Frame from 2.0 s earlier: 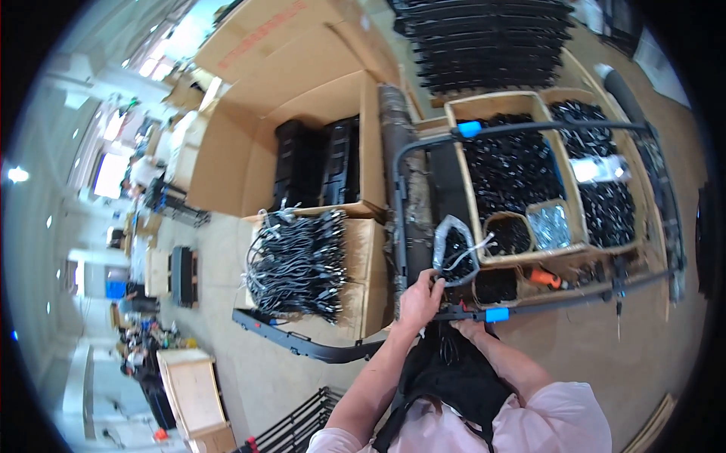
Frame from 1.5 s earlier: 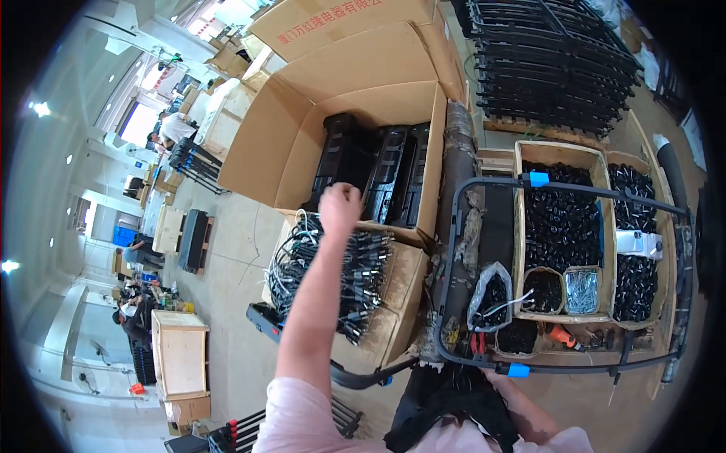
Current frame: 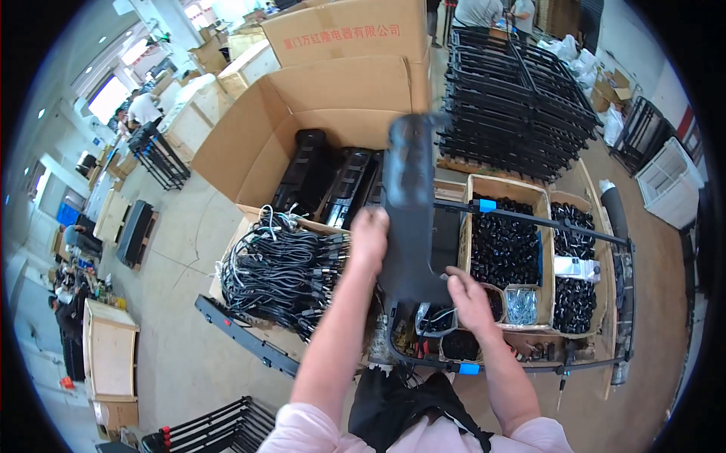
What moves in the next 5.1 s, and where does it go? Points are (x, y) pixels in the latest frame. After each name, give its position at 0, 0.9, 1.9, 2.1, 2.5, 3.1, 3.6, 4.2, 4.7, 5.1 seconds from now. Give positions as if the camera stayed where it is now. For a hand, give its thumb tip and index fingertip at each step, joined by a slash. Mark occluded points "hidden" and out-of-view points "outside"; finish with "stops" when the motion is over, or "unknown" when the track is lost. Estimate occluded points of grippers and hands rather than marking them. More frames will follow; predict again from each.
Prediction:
black vented plastic cover: (411, 213) (413, 283) (417, 272) stops
orange pneumatic screwdriver: (514, 352) (514, 352) (514, 352) (514, 352) (513, 349) (519, 369) (524, 390) (561, 402) (568, 362) (554, 346)
handful of small black screws: hidden hidden hidden hidden hidden hidden hidden (479, 336) (471, 333) (461, 342)
left hand: (376, 213)/(375, 215) (390, 327)/(380, 310) (446, 351)/(463, 349) (450, 352)/(457, 352) (447, 351)/(450, 349) (469, 351)/(462, 348) (470, 345)/(465, 350) (491, 323)/(493, 333) (472, 316)/(481, 318) (461, 324)/(470, 319)
right hand: (447, 283)/(449, 271) (422, 331)/(426, 327) (485, 386)/(480, 388) (483, 363)/(479, 363) (490, 339)/(486, 342) (508, 363)/(506, 360) (508, 388)/(511, 380) (536, 398)/(554, 380) (539, 357)/(557, 334) (524, 343)/(537, 316)

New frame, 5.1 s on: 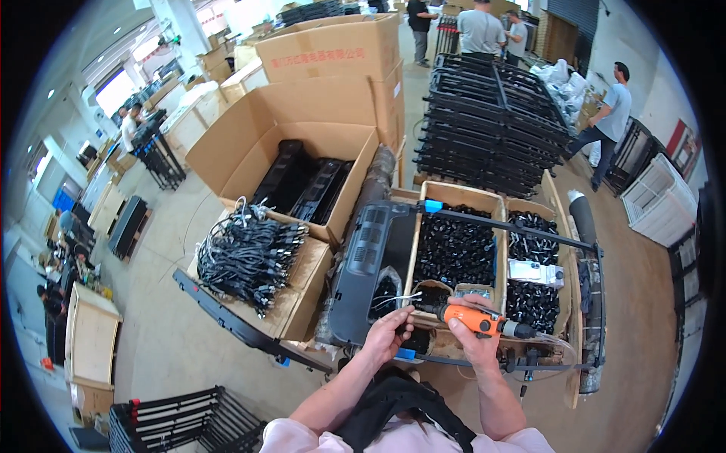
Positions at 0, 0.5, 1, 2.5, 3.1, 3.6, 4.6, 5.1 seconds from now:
orange pneumatic screwdriver: (475, 320) (415, 288) (387, 265) (370, 244) (360, 245) (388, 243) (437, 364) (428, 358)
handful of small black screws: (402, 328) (373, 303) (364, 293) hidden hidden (344, 298) (391, 372) (382, 371)
left hand: (402, 311)/(412, 308) (369, 281)/(380, 287) (360, 272)/(370, 275) (355, 280)/(351, 272) (356, 280)/(352, 272) (341, 285)/(348, 283) (388, 353)/(399, 356) (380, 353)/(393, 357)
right hand: (452, 324)/(466, 298) (397, 295)/(410, 269) (371, 275)/(380, 249) (354, 254)/(360, 233) (348, 255)/(350, 244) (367, 254)/(377, 229) (420, 372)/(428, 346) (411, 363)/(424, 338)

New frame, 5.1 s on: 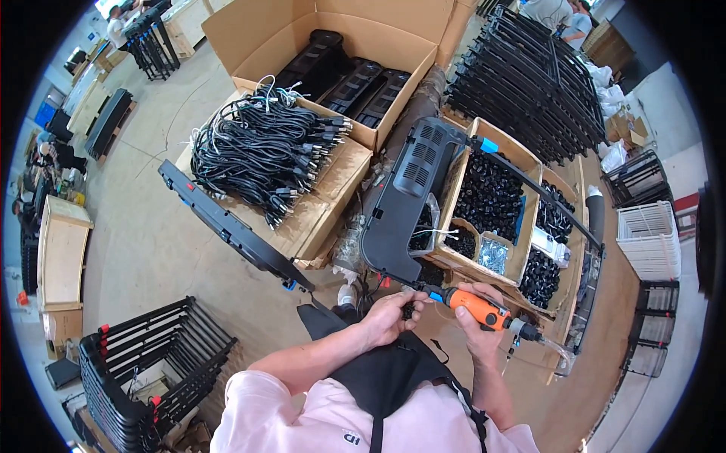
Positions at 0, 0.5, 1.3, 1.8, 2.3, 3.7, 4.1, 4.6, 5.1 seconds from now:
orange pneumatic screwdriver: (480, 310) (473, 306) (440, 302) (444, 297) (441, 306) (412, 282) (411, 283) (424, 280) (431, 257)
handful of small black screws: (408, 310) hidden hidden (378, 303) (386, 300) hidden hidden (376, 293) (384, 269)
left hand: (409, 290)/(423, 296) (413, 262)/(415, 256) (408, 263)/(406, 259) (381, 279)/(390, 281) (385, 277)/(396, 285) (385, 283)/(386, 293) (379, 282)/(389, 288) (373, 267)/(384, 275) (379, 245)/(394, 250)
right hand: (459, 312)/(477, 286) (451, 308)/(468, 283) (423, 303)/(433, 279) (422, 302)/(428, 282) (419, 311)/(428, 283) (391, 287)/(395, 265) (391, 288)/(394, 269) (400, 287)/(408, 258) (407, 263)/(418, 232)

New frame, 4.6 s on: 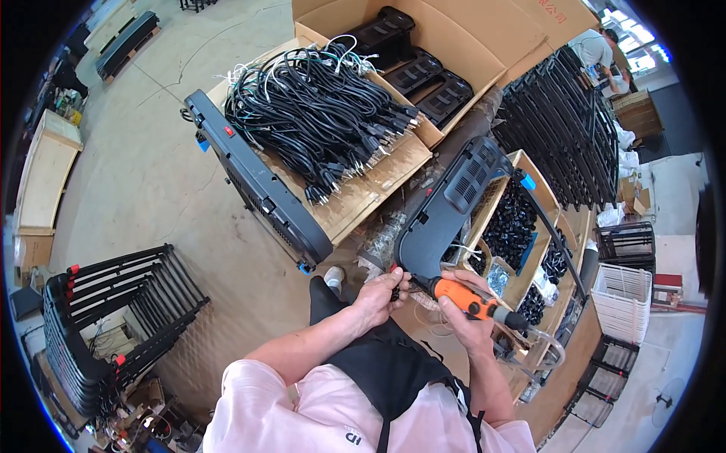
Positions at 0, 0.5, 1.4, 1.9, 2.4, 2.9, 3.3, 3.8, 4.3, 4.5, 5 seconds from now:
orange pneumatic screwdriver: (465, 299) (478, 279) (448, 243) (449, 239) (511, 252) (566, 211) (551, 171) (540, 167) (552, 169) (555, 170) (548, 153)
handful of small black screws: (396, 294) (412, 273) hidden hidden (436, 245) (497, 225) (486, 236) (492, 219) (496, 195) (497, 185) (502, 186)
left hand: (400, 268)/(408, 279) (413, 249)/(425, 257) (414, 269)/(420, 275) (404, 258)/(411, 264) (438, 221)/(448, 227) (494, 206)/(504, 214) (491, 219)/(497, 226) (496, 203)/(499, 208) (495, 174)/(500, 181) (492, 164)/(500, 168) (499, 167)/(508, 171)
right hand: (441, 300)/(454, 275) (455, 280)/(472, 253) (426, 244)/(432, 227) (429, 243)/(439, 221) (492, 253)/(508, 228) (551, 206)/(560, 191) (540, 169)/(546, 158) (529, 167)/(532, 160) (539, 166)/(543, 155) (543, 168)/(547, 154) (535, 150)/(540, 139)

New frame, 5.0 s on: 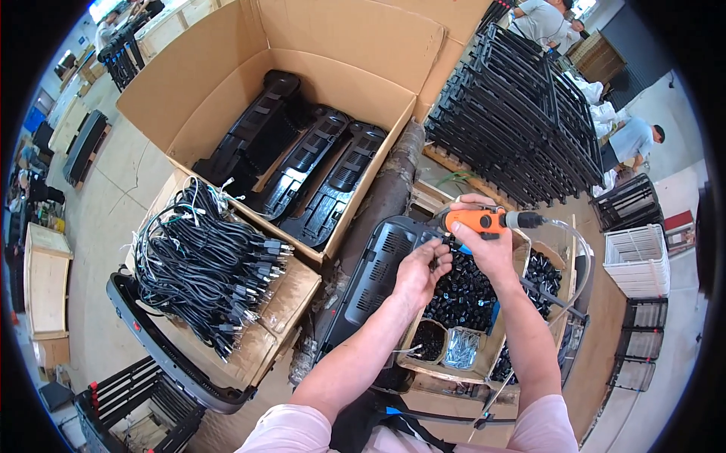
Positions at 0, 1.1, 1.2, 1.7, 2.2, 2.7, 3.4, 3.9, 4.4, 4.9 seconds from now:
orange pneumatic screwdriver: (476, 221) (445, 205) (453, 218) (446, 248) (406, 230) (392, 233) (494, 407) outside (537, 401) (534, 363)
handful of small black screws: (433, 265) (417, 277) (413, 273) (398, 266) (404, 290) (390, 347) (369, 373) hidden hidden hidden
left hand: (425, 243)/(438, 242) (411, 251)/(420, 259) (406, 247)/(416, 254) (386, 241)/(399, 243) (394, 273)/(408, 270) (385, 326)/(399, 328) (371, 357)/(386, 360) (414, 371)/(411, 374) (451, 307)/(450, 297) (446, 286)/(452, 279)
right hand: (455, 226)/(464, 200) (429, 217)/(434, 198) (436, 224)/(442, 200) (429, 254)/(434, 221) (394, 237)/(401, 208) (386, 239)/(388, 218) (479, 389)/(502, 363) outside/(522, 439) (513, 395)/(525, 378) (508, 360)/(517, 345)

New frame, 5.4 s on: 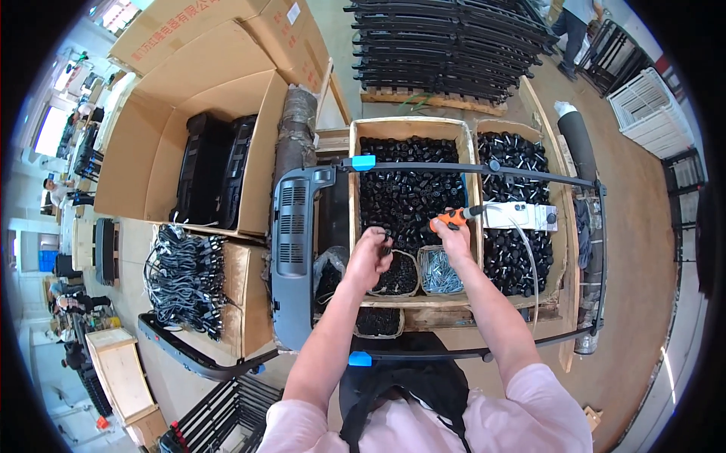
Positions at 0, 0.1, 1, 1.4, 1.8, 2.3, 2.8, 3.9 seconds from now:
black round rubber feet: (383, 247) (375, 269) (377, 308) (384, 303) (380, 306) hidden hidden (313, 303)
silver screws: hidden hidden (423, 274) (392, 300) (380, 307) hidden hidden (310, 302)
left hand: (381, 236)/(383, 234) (370, 254)/(376, 254) (373, 305)/(378, 298) (381, 303)/(384, 298) (374, 304)/(381, 305) (341, 319)/(351, 315) (319, 343)/(328, 330) (307, 305)/(318, 293)
right hand: (434, 222)/(443, 212) (434, 228)/(438, 224) (421, 275)/(422, 271) (402, 305)/(403, 300) (384, 309)/(383, 302) (329, 315)/(327, 300) (286, 308)/(281, 298) (302, 294)/(299, 289)

